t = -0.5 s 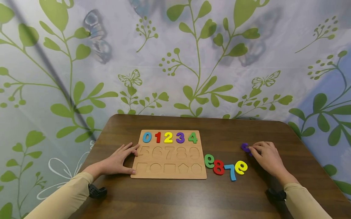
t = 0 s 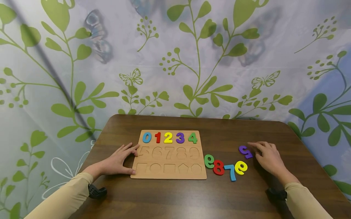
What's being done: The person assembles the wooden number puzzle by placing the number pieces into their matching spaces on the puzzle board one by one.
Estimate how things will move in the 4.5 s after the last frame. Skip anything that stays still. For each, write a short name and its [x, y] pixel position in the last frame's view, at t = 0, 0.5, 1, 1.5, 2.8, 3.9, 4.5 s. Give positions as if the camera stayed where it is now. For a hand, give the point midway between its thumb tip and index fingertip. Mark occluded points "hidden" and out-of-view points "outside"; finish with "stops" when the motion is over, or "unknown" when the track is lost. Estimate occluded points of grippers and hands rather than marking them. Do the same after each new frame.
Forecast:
purple number 5 piece: [246, 151] [240, 152] [238, 151] [237, 149] [235, 148] stops
right hand: [255, 148] [247, 151] [244, 151] [243, 152] [238, 149] stops

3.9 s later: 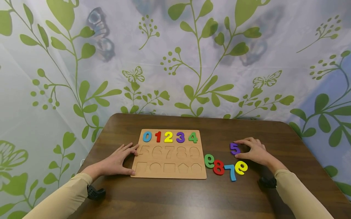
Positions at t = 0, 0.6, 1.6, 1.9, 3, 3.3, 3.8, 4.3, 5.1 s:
purple number 5 piece: [235, 148] [235, 149] [212, 142] [194, 142] [150, 152] [146, 151] stops
right hand: [238, 149] [238, 150] [214, 144] [197, 144] [152, 153] [148, 153] stops

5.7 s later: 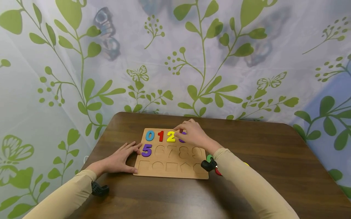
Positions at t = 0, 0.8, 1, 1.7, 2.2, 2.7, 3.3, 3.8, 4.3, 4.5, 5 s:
yellow number 6 piece: [244, 168] [244, 168] [244, 168] [244, 168] [244, 168] [244, 168] [242, 159] [243, 158] [246, 154] [242, 152] [239, 152]
right hand: [176, 133] [220, 136] [226, 143] [241, 162] [240, 166] [246, 169] [244, 159] [242, 158] [249, 158] [250, 157] [245, 153]

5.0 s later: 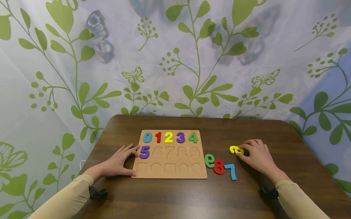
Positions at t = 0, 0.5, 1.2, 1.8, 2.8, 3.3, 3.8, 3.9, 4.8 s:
yellow number 6 piece: [236, 150] [237, 148] [235, 150] [235, 149] [201, 143] [170, 151] [159, 153] stops
right hand: [242, 151] [246, 147] [238, 150] [238, 150] [204, 145] [173, 152] [162, 154] [161, 154] [159, 152]

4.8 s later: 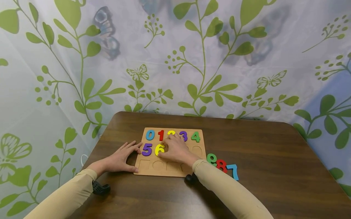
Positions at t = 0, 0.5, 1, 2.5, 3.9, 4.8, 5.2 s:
blue number 7 piece: [234, 171] [234, 171] [234, 171] [234, 172] [235, 170] [217, 152] [201, 148]
right hand: [162, 150] [180, 140] [215, 149] [236, 173] [236, 173] [219, 156] [204, 151]

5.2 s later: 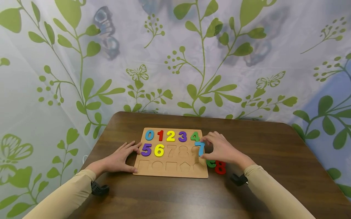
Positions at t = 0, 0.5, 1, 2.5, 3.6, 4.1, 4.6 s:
blue number 7 piece: [201, 148] [187, 148] [175, 150] [172, 150] stops
right hand: [203, 151] [190, 151] [178, 151] [174, 151] [207, 144] [217, 158] [222, 167]

